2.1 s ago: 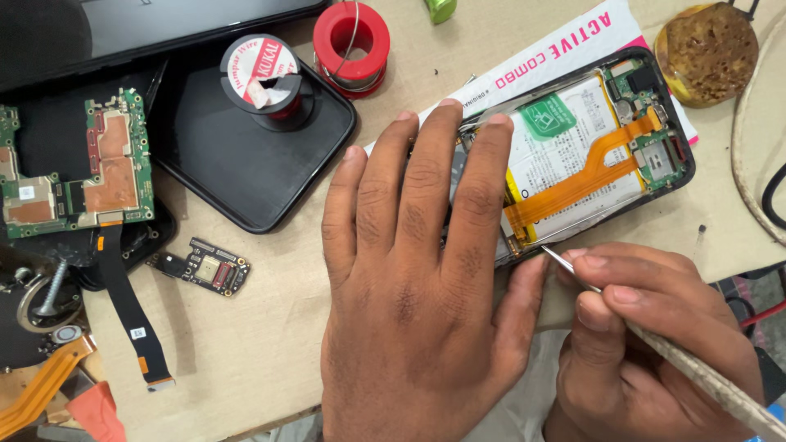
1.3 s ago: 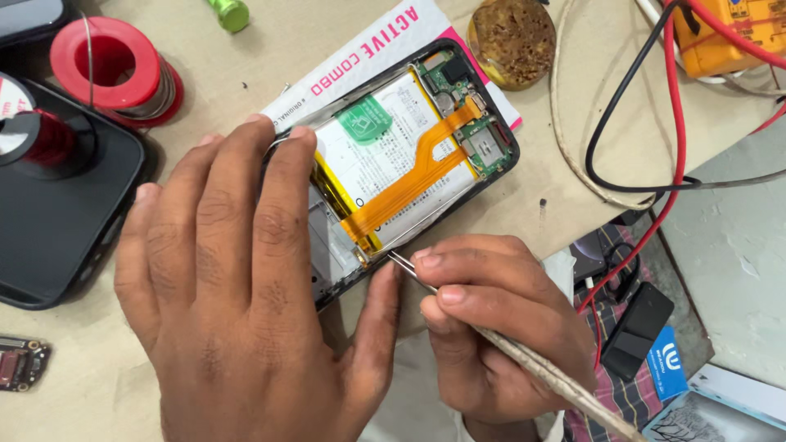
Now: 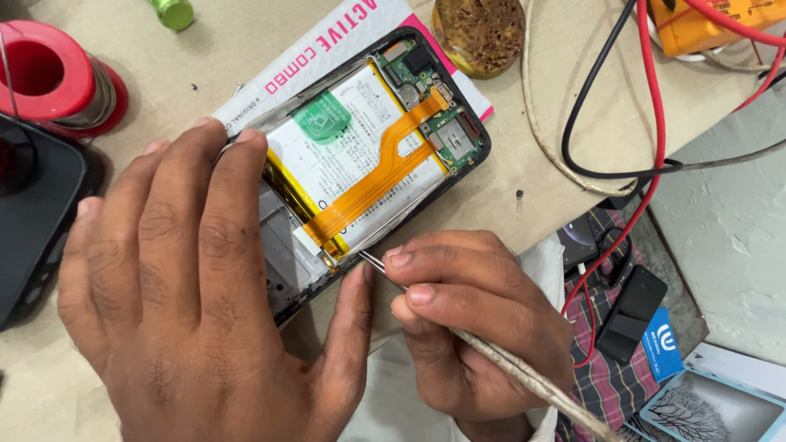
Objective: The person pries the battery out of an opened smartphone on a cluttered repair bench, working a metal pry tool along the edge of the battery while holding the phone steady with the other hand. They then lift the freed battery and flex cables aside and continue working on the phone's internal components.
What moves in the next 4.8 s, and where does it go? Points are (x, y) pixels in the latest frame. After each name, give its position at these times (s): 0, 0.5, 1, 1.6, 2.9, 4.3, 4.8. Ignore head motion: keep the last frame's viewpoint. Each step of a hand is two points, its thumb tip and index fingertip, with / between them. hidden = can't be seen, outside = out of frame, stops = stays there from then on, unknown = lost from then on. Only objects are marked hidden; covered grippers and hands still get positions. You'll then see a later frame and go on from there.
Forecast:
metal tweezers with wrapped handle: (496, 356) (499, 356) (501, 354) (500, 374) outside outside outside
left hand: (354, 259)/(237, 143) (359, 256)/(241, 144) (356, 257)/(240, 148) (369, 284)/(250, 170) outside outside outside

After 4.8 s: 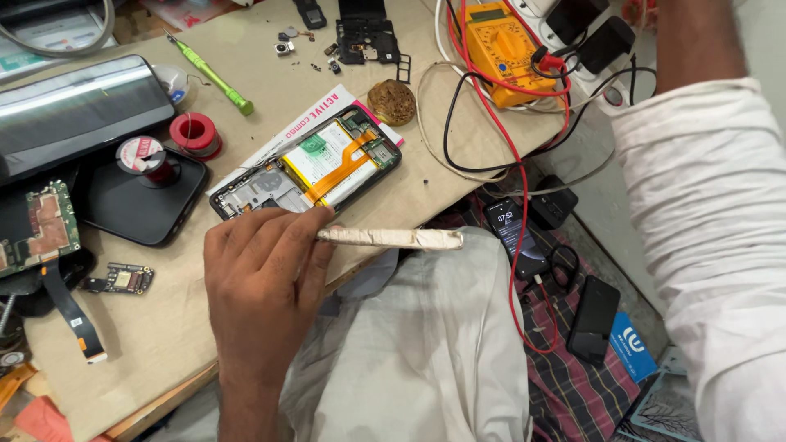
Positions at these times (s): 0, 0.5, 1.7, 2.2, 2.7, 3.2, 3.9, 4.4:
metal tweezers with wrapped handle: (372, 237) (380, 240) (366, 239) (399, 306) (390, 222) (411, 186) (412, 194) (447, 183)
left hand: (331, 237)/(322, 212) (327, 234)/(314, 206) (310, 231)/(297, 203) (347, 273)/(344, 234) (311, 211)/(301, 181) (311, 212)/(301, 195) (308, 206)/(307, 202) (343, 209)/(317, 181)

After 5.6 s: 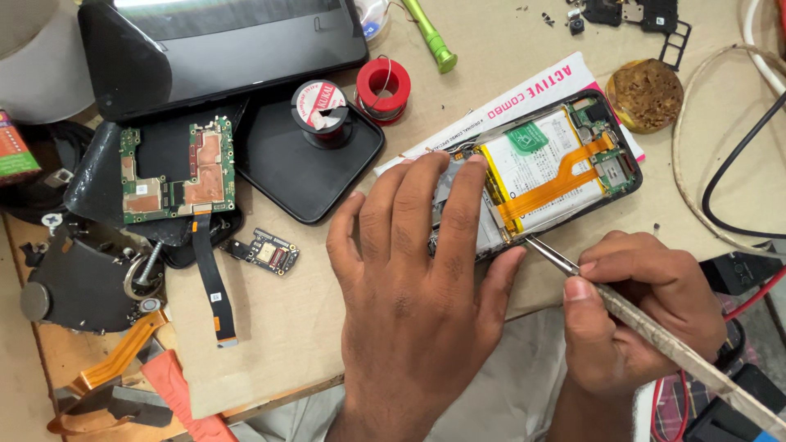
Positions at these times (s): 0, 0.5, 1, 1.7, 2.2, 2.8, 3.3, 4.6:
metal tweezers with wrapped handle: (657, 336) (654, 338) (657, 340) (655, 341) (628, 340) (621, 353) (649, 357) (647, 350)
left hand: (518, 254)/(470, 163) (515, 258)/(476, 185) (515, 259)/(476, 184) (513, 261)/(476, 182) (510, 259)/(502, 210) (509, 271)/(519, 245) (517, 279)/(530, 253) (525, 275)/(520, 259)
right hand: (583, 274)/(607, 268) (579, 277)/(605, 265) (580, 277)/(605, 265) (575, 277)/(605, 271) (570, 281)/(598, 276) (555, 292)/(575, 284) (579, 291)/(600, 282) (575, 289)/(596, 281)

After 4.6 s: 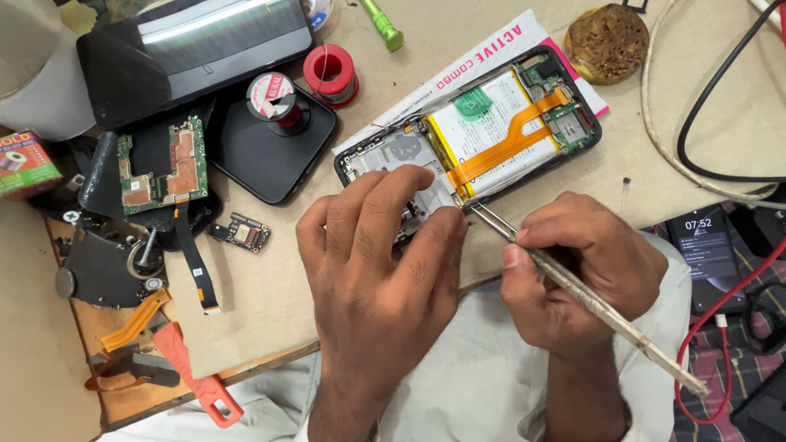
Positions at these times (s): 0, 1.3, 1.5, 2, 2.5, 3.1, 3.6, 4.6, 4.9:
metal tweezers with wrapped handle: (585, 296) (598, 292) (595, 290) (655, 198) (615, 189) (590, 191) (589, 191) (583, 204) (579, 202)
left hand: (461, 229)/(449, 213) (459, 226)/(447, 210) (457, 230)/(445, 213) (446, 218)/(428, 178) (415, 145)/(399, 101) (445, 185)/(401, 108) (457, 197)/(406, 111) (456, 195)/(403, 112) unknown
right hand: (515, 241)/(534, 231) (524, 236)/(543, 226) (523, 235)/(543, 224) (617, 208)/(621, 172) (586, 194)/(621, 152) (559, 197)/(606, 173) (552, 185)/(610, 174) (545, 202)/(609, 189) (538, 200)/(605, 191)

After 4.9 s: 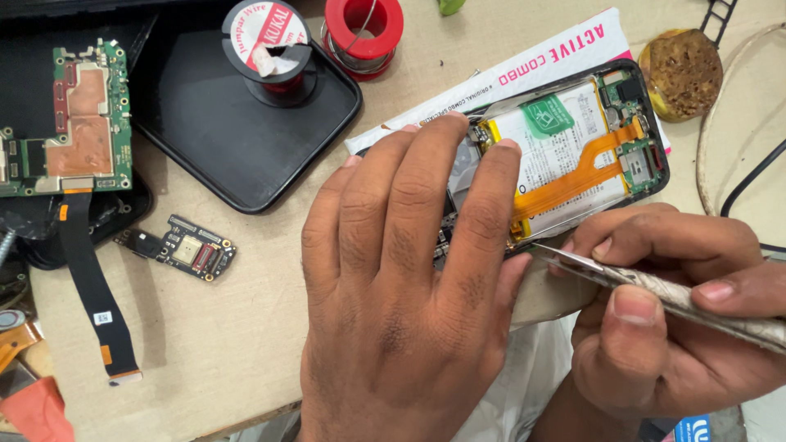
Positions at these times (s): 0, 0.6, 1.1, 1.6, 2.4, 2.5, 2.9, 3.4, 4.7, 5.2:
metal tweezers with wrapped handle: (682, 298) (693, 284) (694, 290) (693, 289) (782, 311) outside outside (734, 314) (712, 387) (755, 332)
opened smartphone with exposed battery and orange flex cable: (510, 177) (510, 177) (510, 177) (510, 177) (510, 177) (510, 177) (516, 181) (518, 180) (530, 195) (534, 200)
white and pink ACTIVE combo card: (502, 124) (502, 124) (502, 124) (502, 124) (502, 124) (502, 124) (507, 131) (499, 140) (505, 157) (506, 161)
right hand: (633, 287)/(706, 287) (648, 279)/(717, 271) (644, 275)/(715, 279) (642, 277)/(703, 279) (732, 298)/(767, 286) (744, 319)/(767, 294) (719, 300)/(730, 296) (706, 287)/(726, 283) (646, 330)/(705, 335) (712, 313)/(746, 305)

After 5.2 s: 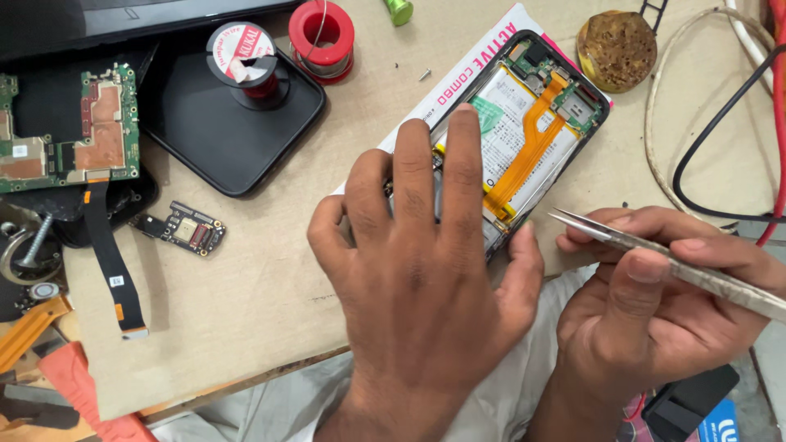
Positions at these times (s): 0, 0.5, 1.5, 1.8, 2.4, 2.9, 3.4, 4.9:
left hand: (523, 235)/(456, 117) (535, 227)/(467, 117) (539, 230)/(478, 121) stops

